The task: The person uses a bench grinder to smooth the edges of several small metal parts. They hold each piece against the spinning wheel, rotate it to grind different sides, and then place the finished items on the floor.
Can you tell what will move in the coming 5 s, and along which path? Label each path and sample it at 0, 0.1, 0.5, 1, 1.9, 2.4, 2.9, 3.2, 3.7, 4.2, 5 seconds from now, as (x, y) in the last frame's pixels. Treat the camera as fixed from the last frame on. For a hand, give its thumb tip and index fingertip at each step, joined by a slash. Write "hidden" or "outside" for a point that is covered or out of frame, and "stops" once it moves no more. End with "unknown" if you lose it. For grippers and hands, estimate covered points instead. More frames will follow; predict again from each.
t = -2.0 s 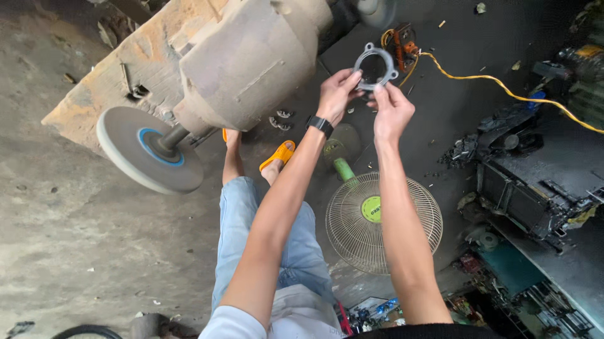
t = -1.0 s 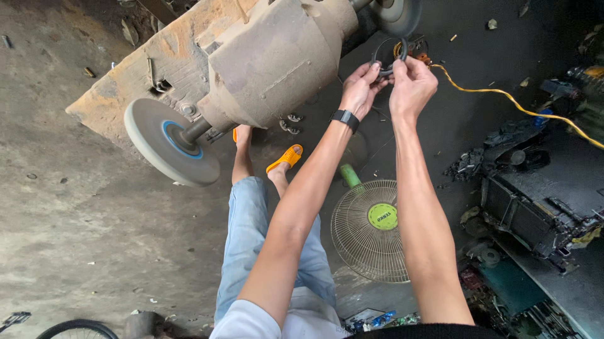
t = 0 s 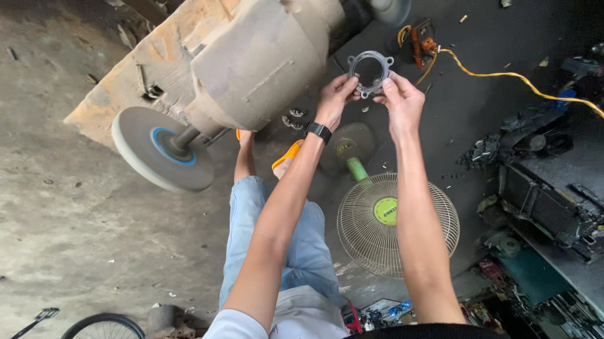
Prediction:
gray metal ring with three bolt lugs: (369, 73) (378, 69) (396, 42) (396, 41) (401, 44) (391, 45) (380, 71) (398, 42) (395, 44) (383, 70) (397, 40)
left hand: (356, 80)/(356, 77) (366, 75)/(367, 71) (387, 57)/(390, 52) (387, 55)/(390, 50) (388, 56)/(388, 55) (383, 56)/(382, 60) (367, 75)/(370, 72) (385, 51)/(389, 49) (385, 54)/(389, 53) (369, 70)/(369, 65) (386, 51)/(391, 48)
right hand: (381, 83)/(381, 76) (388, 78)/(391, 72) (406, 49)/(404, 46) (405, 43)/(402, 39) (408, 54)/(409, 45) (401, 47)/(398, 41) (392, 78)/(394, 69) (408, 49)/(407, 48) (405, 44)/(403, 46) (396, 72)/(398, 63) (405, 45)/(407, 39)

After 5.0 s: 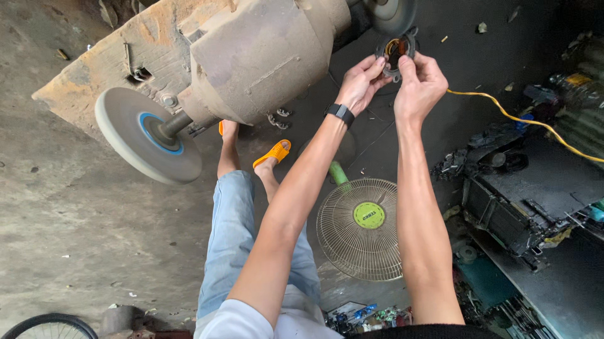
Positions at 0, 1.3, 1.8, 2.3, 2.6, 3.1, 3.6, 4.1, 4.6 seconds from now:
gray metal ring with three bolt lugs: (396, 52) (396, 53) (374, 81) (388, 57) (394, 53) (377, 59) (401, 56) (393, 57) (391, 57)
left hand: (384, 61)/(388, 59) (380, 62)/(385, 58) (361, 82)/(364, 80) (375, 58)/(380, 58) (380, 55)/(384, 58) (365, 67)/(371, 66) (385, 59)/(389, 63) (379, 61)/(385, 60) (375, 60)/(381, 59)
right hand: (406, 58)/(407, 52) (406, 57)/(406, 50) (388, 88)/(391, 79) (401, 60)/(400, 56) (406, 56)/(406, 53) (389, 63)/(389, 61) (408, 63)/(407, 62) (401, 59)/(402, 62) (399, 58)/(397, 62)

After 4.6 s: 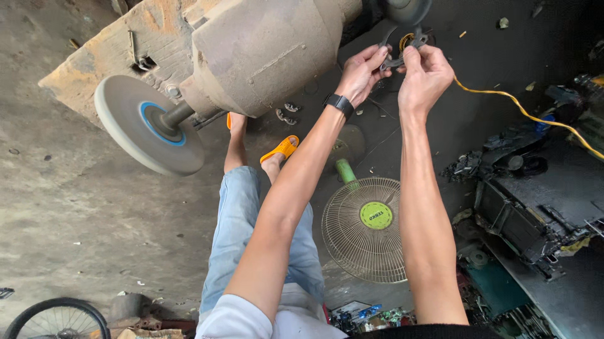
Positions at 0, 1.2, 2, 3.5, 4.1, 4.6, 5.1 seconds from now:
gray metal ring with three bolt lugs: (401, 47) (403, 44) (410, 45) (404, 50) (389, 55) (402, 53) (377, 67)
left hand: (384, 51)/(391, 50) (392, 55)/(395, 52) (395, 53)/(400, 53) (391, 63)/(393, 57) (381, 76)/(383, 69) (387, 62)/(391, 57) (366, 84)/(369, 80)
right hand: (409, 48)/(408, 53) (413, 47)/(410, 44) (420, 56)/(422, 47) (413, 52)/(412, 45) (404, 59)/(400, 51) (413, 65)/(416, 53) (392, 74)/(392, 68)

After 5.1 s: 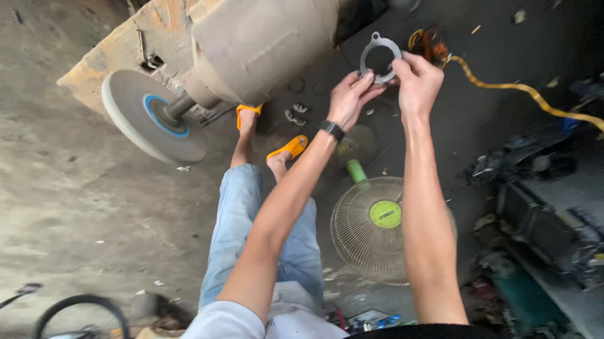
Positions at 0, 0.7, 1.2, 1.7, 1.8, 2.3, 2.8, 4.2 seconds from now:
gray metal ring with three bolt lugs: (380, 59) (475, 228) (403, 108) (413, 36) (415, 17) (386, 52) (405, 13) (410, 28)
left hand: (371, 77)/(374, 74) (379, 173)/(384, 170) (359, 113)/(348, 96) (387, 51)/(388, 47) (394, 42)/(395, 38) (368, 68)/(369, 61) (386, 33)/(384, 37) (380, 55)/(381, 55)
right hand: (396, 64)/(396, 59) (410, 176)/(397, 173) (386, 111)/(382, 108) (410, 53)/(409, 49) (418, 35)/(416, 33) (399, 59)/(394, 55) (411, 30)/(411, 25) (406, 63)/(408, 52)

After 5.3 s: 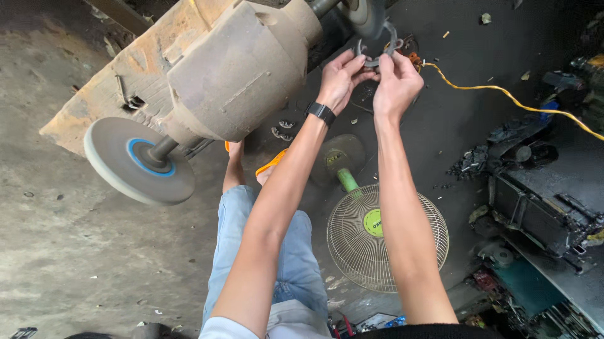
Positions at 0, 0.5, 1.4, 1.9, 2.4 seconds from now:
gray metal ring with three bolt lugs: (377, 44) (353, 152) (317, 171) (315, 131) (315, 134)
left hand: (364, 58)/(363, 60) (319, 115)/(317, 113) (279, 154)/(274, 145) (297, 133)/(296, 123) (294, 142)/(295, 131)
right hand: (385, 57)/(383, 52) (338, 112)/(337, 109) (292, 142)/(296, 140) (295, 108)/(301, 106) (283, 102)/(288, 102)

